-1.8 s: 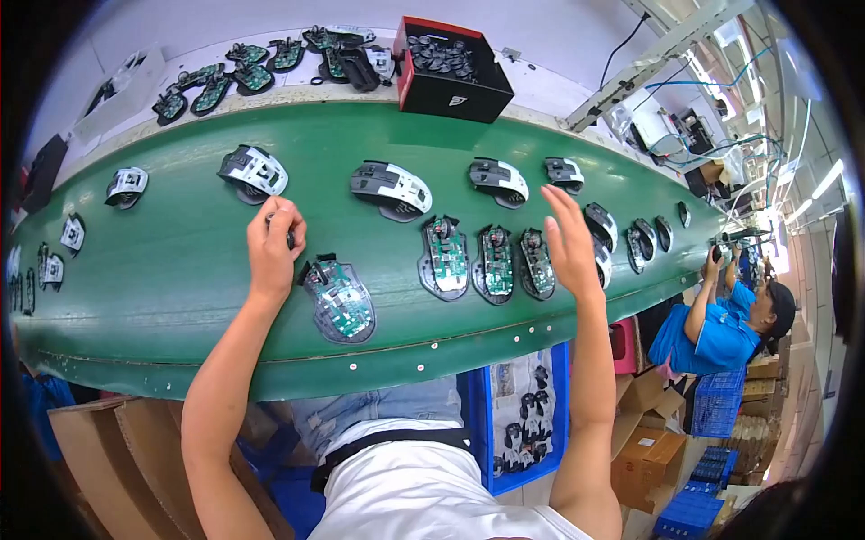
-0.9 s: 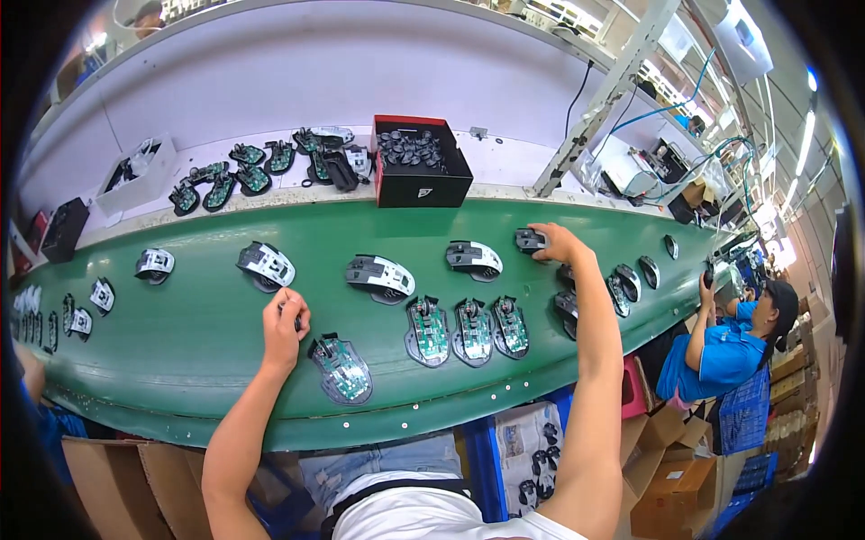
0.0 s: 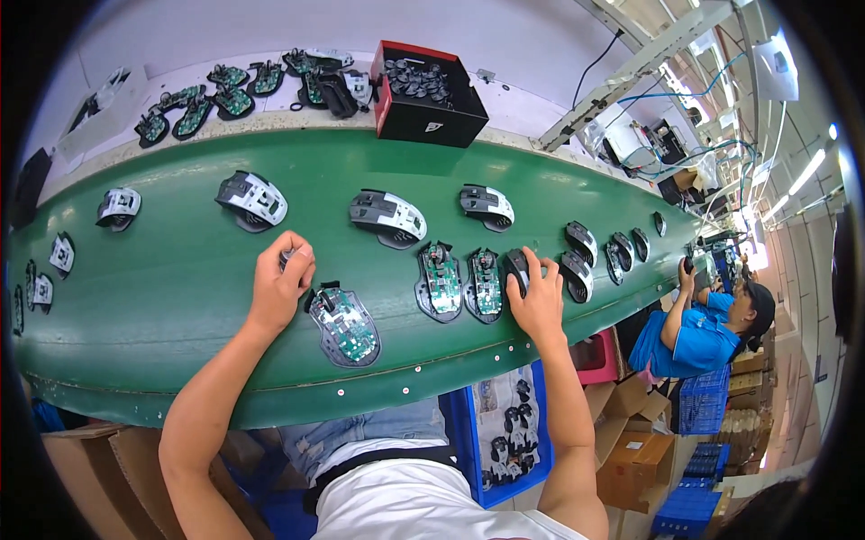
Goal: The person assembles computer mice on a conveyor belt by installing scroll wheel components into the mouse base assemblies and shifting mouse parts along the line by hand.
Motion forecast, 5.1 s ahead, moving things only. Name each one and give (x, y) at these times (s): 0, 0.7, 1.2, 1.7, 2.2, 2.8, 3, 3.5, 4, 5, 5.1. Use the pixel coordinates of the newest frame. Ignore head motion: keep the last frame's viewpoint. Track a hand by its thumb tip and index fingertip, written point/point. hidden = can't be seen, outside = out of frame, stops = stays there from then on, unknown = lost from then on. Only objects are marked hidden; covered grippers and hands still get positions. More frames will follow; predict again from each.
black and silver mouse top shell: (518, 271) (519, 273) (522, 272) (536, 270) (543, 276) stops
black and silver mouse top shell: (487, 205) (487, 205) (487, 205) (487, 205) (485, 199) (494, 269) (484, 270) (469, 268) (472, 274) (458, 278) (427, 288)
handful of black scroll wheels: (289, 261) (282, 271) (278, 271) (277, 271) (271, 271) (265, 270) (262, 274) (256, 277) (257, 277) (251, 279) (250, 279)
left hand: (307, 247)/(305, 261) (301, 258)/(301, 272) (297, 258)/(297, 275) (295, 260)/(294, 275) unknown
right hand: (512, 278)/(526, 246) (519, 275)/(518, 251) (518, 269)/(518, 249) (533, 271)/(532, 249) (501, 215)/(486, 175) (496, 271)/(514, 237) (487, 273)/(499, 242) (485, 268)/(484, 244) (486, 270)/(487, 247) (485, 266)/(489, 235) (449, 235)/(451, 194)

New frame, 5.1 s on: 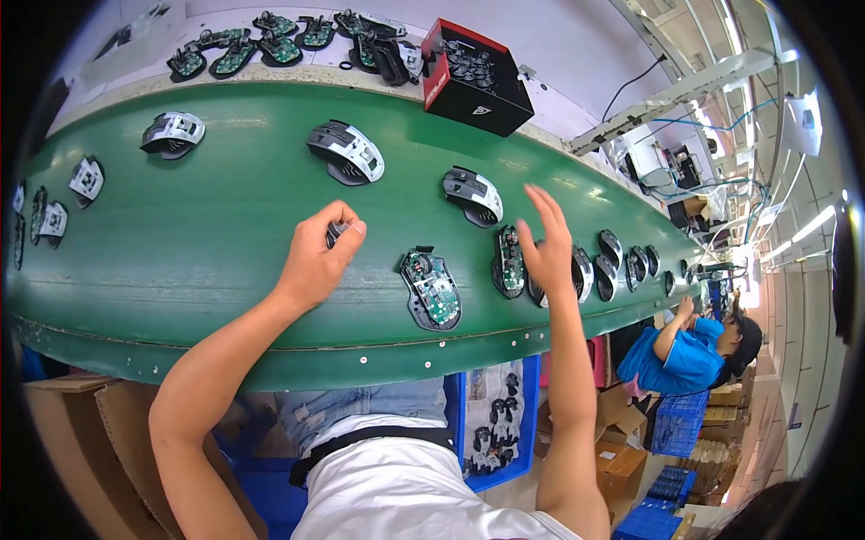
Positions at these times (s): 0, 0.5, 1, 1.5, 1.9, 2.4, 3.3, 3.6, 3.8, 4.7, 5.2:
black and silver mouse top shell: (473, 194) (528, 221) (512, 247) (523, 259) (518, 256) (518, 256) (520, 260) (520, 257) (532, 265) stops
black and silver mouse top shell: (345, 151) (345, 151) (345, 151) (345, 151) (345, 151) (345, 151) (345, 151) (345, 151) (345, 151) (524, 282) (453, 282)
handful of black scroll wheels: (337, 234) (327, 231) (333, 237) (328, 245) (323, 249) (321, 248) (311, 248) (307, 247) (309, 247) (299, 229) (302, 240)
left hand: (361, 225)/(352, 240) (350, 222)/(342, 235) (359, 231)/(345, 244) (353, 239)/(341, 248) (350, 242)/(337, 252) (347, 242)/(333, 250) (334, 244)/(324, 252) (333, 241)/(322, 250) (334, 238)/(319, 255) (323, 220)/(305, 234) (325, 233)/(305, 244)
right hand: (522, 223)/(530, 189) (519, 216)/(526, 188) (508, 244)/(513, 219) (522, 256)/(518, 231) (514, 262)/(510, 237) (511, 263)/(510, 235) (517, 271)/(513, 239) (513, 267)/(513, 238) (492, 258)/(497, 225) (553, 297)/(543, 237) (445, 297)/(451, 259)

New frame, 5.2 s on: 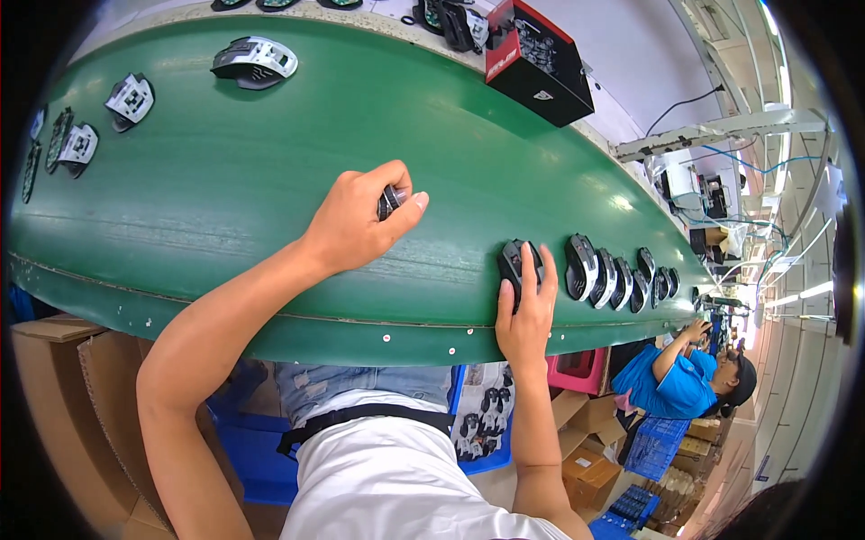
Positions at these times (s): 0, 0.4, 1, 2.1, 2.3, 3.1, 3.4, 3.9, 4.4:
black and silver mouse top shell: (520, 270) (521, 269) (522, 273) (555, 284) stops
handful of black scroll wheels: (392, 201) (397, 208) (383, 216) (360, 198) (361, 193) (325, 188) (309, 183) (338, 153) (385, 152)
left hand: (422, 199)/(393, 206) (431, 208)/(401, 211) (419, 216)/(389, 217) (389, 192)/(365, 206) (388, 189)/(367, 202) (350, 166)/(334, 183) (332, 161)/(316, 179) (356, 125)/(341, 139) (403, 134)/(389, 150)
right hand: (509, 283)/(524, 247) (513, 285)/(516, 251) (522, 261)/(526, 237) (612, 247)/(608, 231) (634, 259)/(636, 246) (617, 278)/(626, 267) (643, 320)/(649, 314) (651, 289)/(661, 287) (639, 298)/(659, 304)

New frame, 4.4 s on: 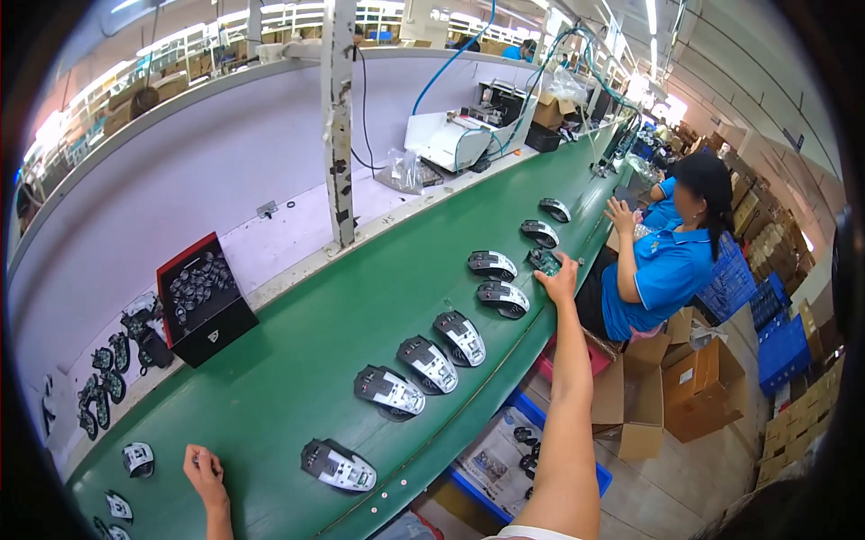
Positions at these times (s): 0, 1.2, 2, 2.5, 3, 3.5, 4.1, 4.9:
black and silver mouse top shell: (138, 459) (138, 459) (138, 459) (156, 482) (237, 461) (228, 466) (223, 479) (217, 481)
mouse base with green circuit board: (543, 262) (246, 493) (210, 495) (210, 495) hidden hidden hidden hidden
handful of black scroll wheels: (204, 464) (218, 526) (223, 530) (221, 529) (228, 533) outside (225, 539) outside
left hand: (200, 446)/(206, 459) (227, 521)/(224, 525) (230, 526)/(223, 526) (228, 525)/(221, 526) (235, 531)/(228, 530) (236, 537)/(228, 536) (231, 537)/(223, 537) (225, 538)/(218, 539)
right hand: (535, 273)/(558, 251) (269, 494)/(277, 478) (219, 448)/(213, 426) (169, 486)/(147, 468) (257, 454)/(238, 424) (259, 456)/(236, 442) (259, 464)/(235, 442) (259, 458)/(242, 445)

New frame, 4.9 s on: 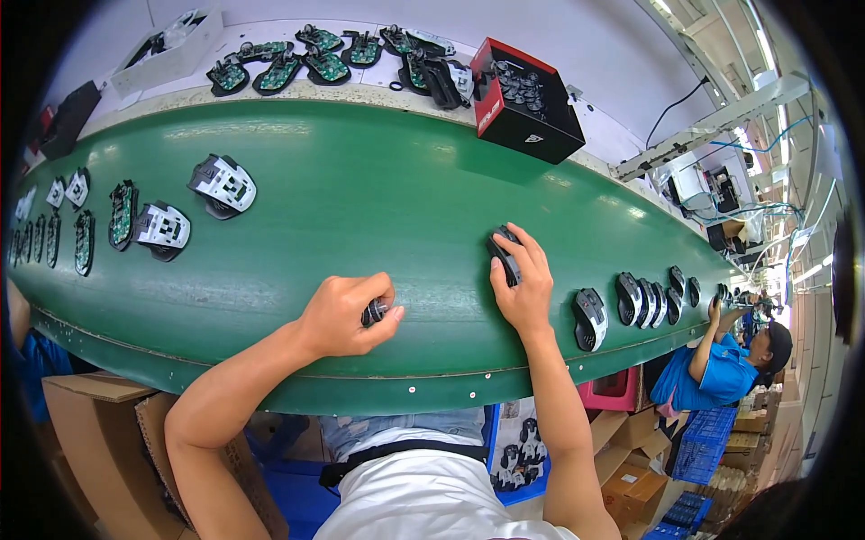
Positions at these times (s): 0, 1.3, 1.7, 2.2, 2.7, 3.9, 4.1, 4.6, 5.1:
black and silver mouse top shell: (506, 255) (619, 296) stops
black and silver mouse top shell: (223, 185) (223, 185) (223, 185) (223, 185) (298, 187) (391, 188) stops
black and silver mouse top shell: (162, 229) (162, 229) (162, 229) (162, 229) (204, 226) (344, 162) stops
mouse base with green circuit board: (122, 215) (122, 215) (122, 215) (122, 215) (122, 215) (192, 209) (299, 240) (523, 326) (523, 326)
mouse base with green circuit board: (84, 242) (84, 242) (84, 242) (84, 242) (84, 242) (147, 247) (232, 264) (464, 316) (464, 316)
handful of black scroll wheels: (376, 312) (386, 295) (460, 294) (482, 268) (474, 263) (490, 259) (493, 259) (547, 246) (539, 275)
left hand: (398, 314)/(378, 309) (364, 240)/(392, 250) (452, 245)/(475, 261) (465, 254)/(450, 244) (313, 213)/(278, 167) (207, 214)/(179, 193) (304, 255)/(268, 224) (502, 276)/(498, 233) (517, 278)/(547, 249)
right hand: (499, 260)/(500, 238) (393, 321)/(402, 278) (448, 306)/(458, 281) (466, 275)/(468, 259) (454, 268)/(455, 260) (469, 257)/(464, 257) (474, 255)/(469, 255) (537, 244)/(530, 228) (535, 258)/(518, 252)

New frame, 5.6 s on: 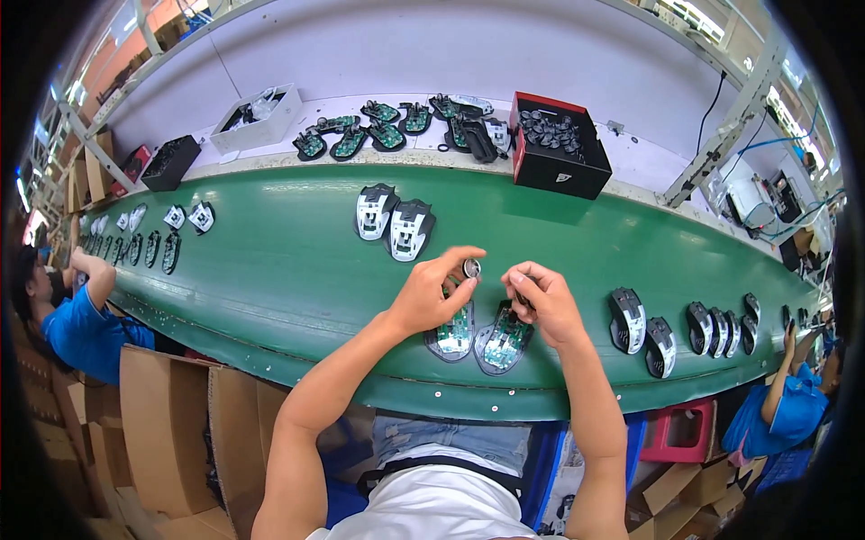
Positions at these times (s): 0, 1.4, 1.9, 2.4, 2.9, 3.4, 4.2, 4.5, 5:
handful of black scroll wheels: (523, 296) (514, 285) (511, 281) (507, 283) (511, 286) (495, 305) (551, 309) (577, 342) (574, 333)
single black and silver scroll wheel: (470, 269) (461, 292) (472, 303) stops
left hand: (473, 282)/(479, 254) (442, 299)/(455, 282) (450, 306)/(466, 296) (451, 307)/(461, 292) (448, 284)/(462, 266) (451, 326)/(459, 287) (455, 327)/(462, 286) (454, 325)/(458, 289) (456, 323)/(458, 294)
right hand: (512, 273)/(505, 278) (490, 276)/(486, 282) (487, 274)/(483, 282) (485, 276)/(479, 284) (488, 280)/(482, 285) (475, 309)/(478, 294) (539, 319)/(533, 296) (556, 335)/(553, 333) (571, 336)/(569, 318)

